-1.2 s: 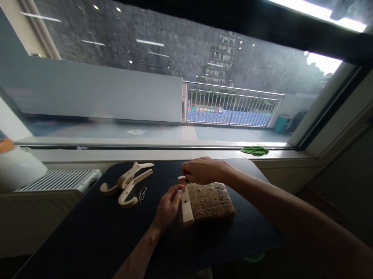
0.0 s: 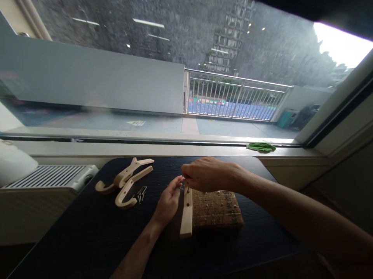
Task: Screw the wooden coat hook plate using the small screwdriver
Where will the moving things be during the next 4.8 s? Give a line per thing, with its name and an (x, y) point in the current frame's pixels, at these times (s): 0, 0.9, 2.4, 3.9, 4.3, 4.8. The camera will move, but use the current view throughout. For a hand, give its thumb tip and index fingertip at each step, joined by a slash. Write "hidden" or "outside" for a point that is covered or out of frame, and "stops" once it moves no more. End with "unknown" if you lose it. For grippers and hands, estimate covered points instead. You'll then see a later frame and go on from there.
small black screwdriver: (188, 184) (189, 189) (188, 192) stops
wooden coat hook: (188, 208) (191, 217) stops
left hand: (181, 189)/(184, 177) (184, 206)/(184, 184) (183, 195)/(186, 187) (184, 195)/(185, 189) stops
right hand: (189, 183)/(192, 180) (194, 189)/(193, 188) (195, 193)/(193, 191) (191, 192)/(194, 190) (197, 190)/(194, 191) (196, 189)/(197, 191)

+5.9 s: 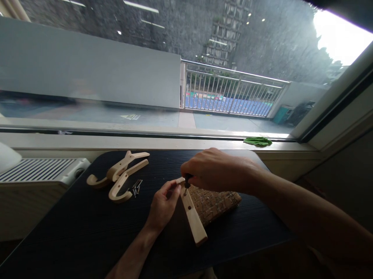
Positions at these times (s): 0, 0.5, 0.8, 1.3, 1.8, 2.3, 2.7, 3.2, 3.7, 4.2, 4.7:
right hand: (196, 178)/(195, 182) (187, 179)/(197, 177) (197, 177)/(193, 180) (200, 176)/(198, 182) (195, 180)/(199, 181) (192, 182)/(187, 182) (189, 182)/(191, 182) (184, 177)/(193, 178) (192, 180)/(193, 183) (185, 178)/(193, 178) (192, 181)/(193, 183)

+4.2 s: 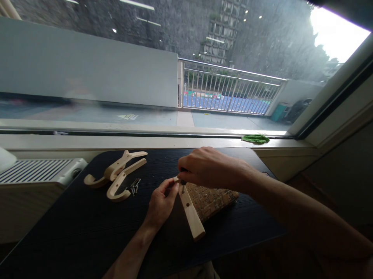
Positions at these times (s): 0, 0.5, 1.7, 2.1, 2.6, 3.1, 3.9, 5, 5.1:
right hand: (181, 175)/(189, 175) (188, 177)/(189, 179) (185, 177)/(183, 180) (184, 177)/(185, 177) (188, 180)/(183, 179) (186, 173)/(187, 173) (189, 175)/(185, 174) (186, 178)/(185, 173) (184, 178)/(186, 172)

